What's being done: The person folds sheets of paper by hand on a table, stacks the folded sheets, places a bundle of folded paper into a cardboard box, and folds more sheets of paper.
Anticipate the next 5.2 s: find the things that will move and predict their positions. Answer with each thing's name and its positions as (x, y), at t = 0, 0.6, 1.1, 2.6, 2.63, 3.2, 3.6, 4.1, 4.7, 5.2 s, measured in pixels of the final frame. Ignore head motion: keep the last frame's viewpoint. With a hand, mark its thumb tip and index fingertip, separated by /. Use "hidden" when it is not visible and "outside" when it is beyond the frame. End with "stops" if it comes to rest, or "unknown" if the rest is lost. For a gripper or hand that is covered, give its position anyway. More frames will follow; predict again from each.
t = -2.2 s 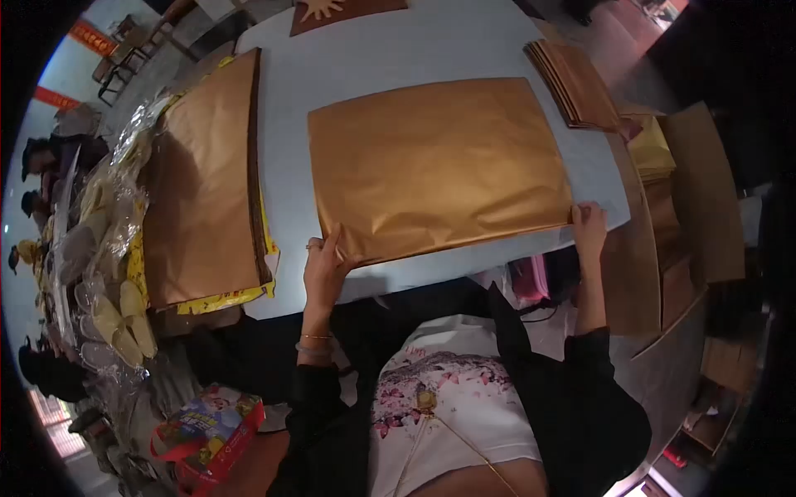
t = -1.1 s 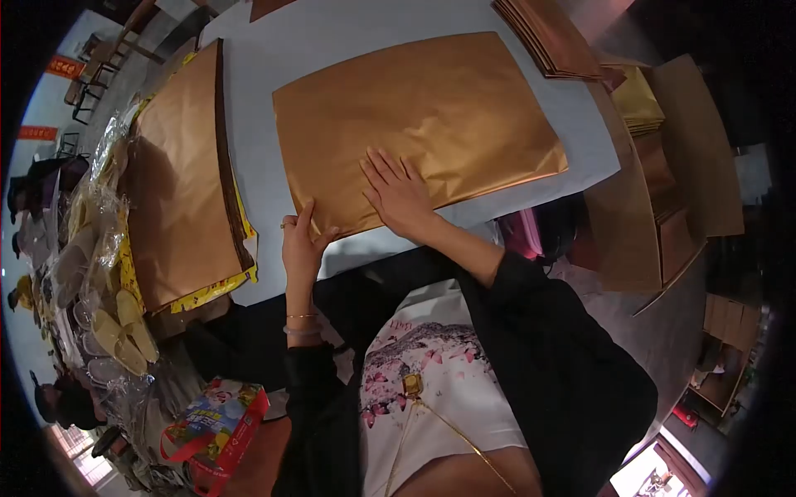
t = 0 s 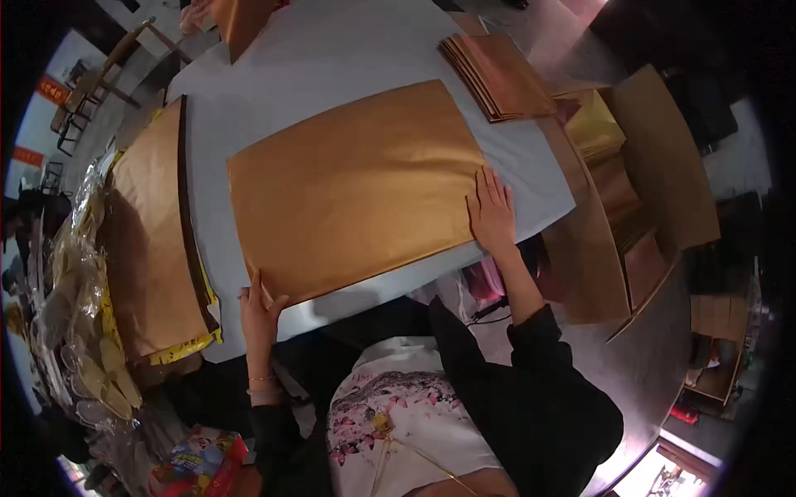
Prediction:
gold paper sheet: (357, 189) (344, 196) (342, 195) (343, 198) (343, 198) (347, 193) (345, 192) (335, 191) (345, 187) (348, 188)
left hand: (285, 300)/(256, 271) (263, 303)/(246, 289) (266, 303)/(245, 294) (289, 267)/(256, 257) (289, 267)/(256, 256) (288, 268)/(256, 257) (288, 270)/(256, 257) (305, 235)/(270, 216) (274, 171)/(244, 162) (275, 172)/(245, 164)

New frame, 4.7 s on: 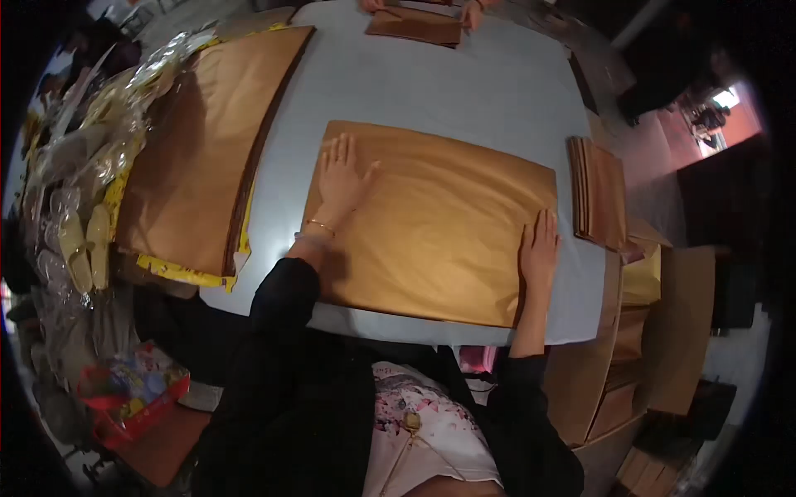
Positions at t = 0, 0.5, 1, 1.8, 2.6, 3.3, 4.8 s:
gold paper sheet: (433, 220) (435, 224) (437, 225) (428, 226) (441, 233) (428, 231) (451, 252)
left hand: (376, 163)/(351, 136) (376, 165)/(350, 137) (376, 165)/(350, 138) (373, 163)/(343, 138) (358, 154)/(337, 128) (429, 279)/(414, 248) (388, 275)/(378, 245)
right hand: (530, 227)/(545, 211) (534, 228)/(546, 213) (445, 174)/(451, 152) (535, 184)/(549, 170) (540, 256)/(556, 239) (541, 253)/(555, 235) (393, 287)/(402, 252)

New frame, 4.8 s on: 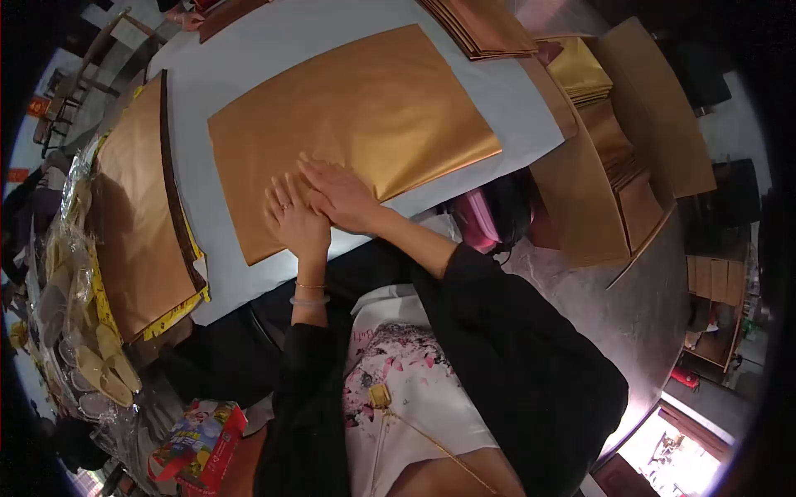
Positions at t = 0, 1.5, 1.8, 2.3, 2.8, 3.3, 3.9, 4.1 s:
gold paper sheet: (348, 137) (323, 138) (334, 133) (340, 127) (335, 124) (282, 69) (324, 169) (330, 169)
left hand: (312, 193)/(288, 175) (262, 224)/(232, 216) (237, 240)/(208, 240) (367, 215)/(376, 188) (360, 171)/(358, 158) (163, 96)/(184, 79) (251, 207)/(247, 197) (259, 215)/(256, 196)
right hand: (312, 195)/(304, 163) (449, 136)/(450, 110) (449, 138)/(454, 112) (449, 137)/(459, 111) (516, 146)/(532, 118) (435, 121)/(403, 108) (455, 167)/(465, 146) (466, 162)/(470, 142)

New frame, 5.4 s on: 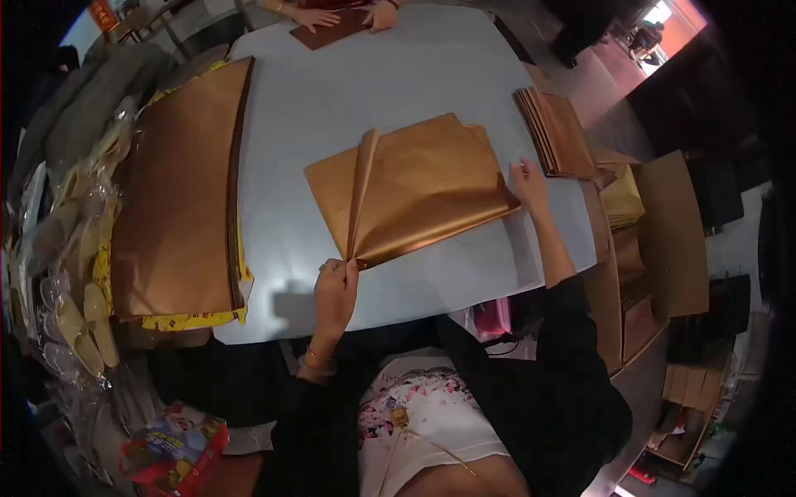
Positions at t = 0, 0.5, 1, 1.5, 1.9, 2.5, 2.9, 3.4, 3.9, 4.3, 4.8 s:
gold paper sheet: (420, 186) (419, 186) (411, 189) (409, 198) (407, 198) (403, 195) (402, 194) stops
left hand: (353, 262)/(355, 267) (352, 266)/(353, 268) (334, 265)/(333, 262) (339, 266)/(336, 269) (338, 270)/(331, 274) (339, 275)/(329, 277) (336, 268)/(333, 274) (336, 271)/(338, 275) (340, 275)/(333, 279) (341, 278)/(330, 278) (341, 277)/(326, 256)
right hand: (513, 164)/(521, 157) (520, 195)/(516, 208) (510, 208)/(508, 218) (505, 215)/(502, 223) (504, 213)/(506, 221) stops

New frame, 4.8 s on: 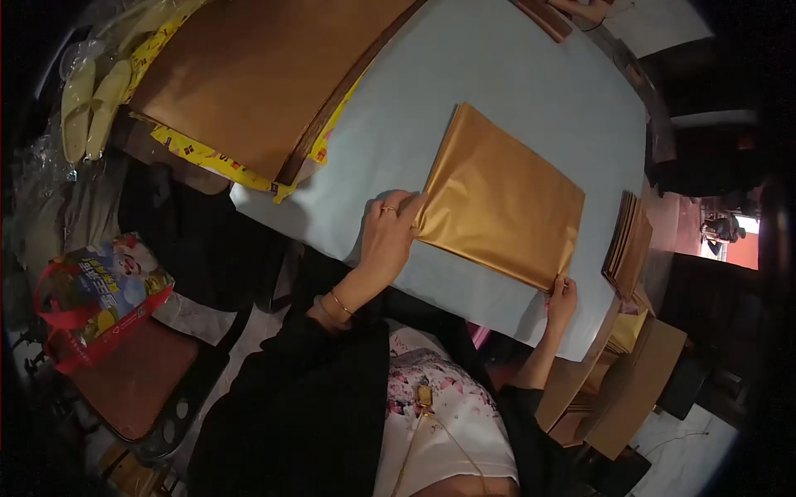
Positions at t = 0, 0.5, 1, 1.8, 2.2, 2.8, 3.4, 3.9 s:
left hand: (416, 229)/(419, 200) (413, 234)/(424, 204) (410, 227)/(422, 200) (414, 234)/(430, 187) (411, 235)/(434, 174) stops
right hand: (561, 275)/(558, 278) (561, 275)/(557, 281) (562, 276)/(559, 282) (561, 275)/(568, 271) (560, 275)/(570, 264) (560, 277)/(567, 264) (557, 278)/(565, 266) (454, 134)/(453, 116)

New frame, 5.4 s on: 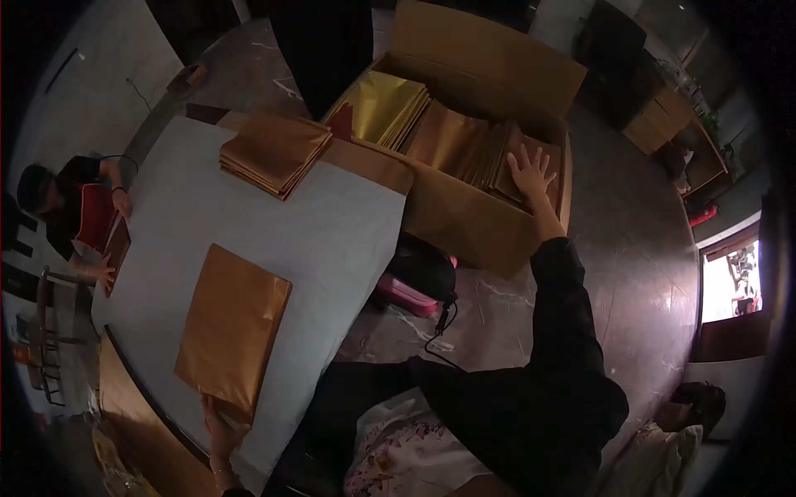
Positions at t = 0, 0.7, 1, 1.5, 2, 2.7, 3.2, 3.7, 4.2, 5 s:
gold paper sheet: (234, 329) (231, 330) (233, 328) (236, 328) (233, 329) (223, 338) (226, 332) (223, 344) (216, 349) (223, 341)
right hand: (511, 155)/(526, 145) (430, 127)/(428, 121) (419, 127)/(419, 122) (340, 263)/(330, 245) (221, 415)/(198, 403) (255, 302)/(244, 282) (255, 303)/(244, 280) (253, 301)/(241, 280) (230, 293)/(221, 266) (249, 390)/(232, 379)

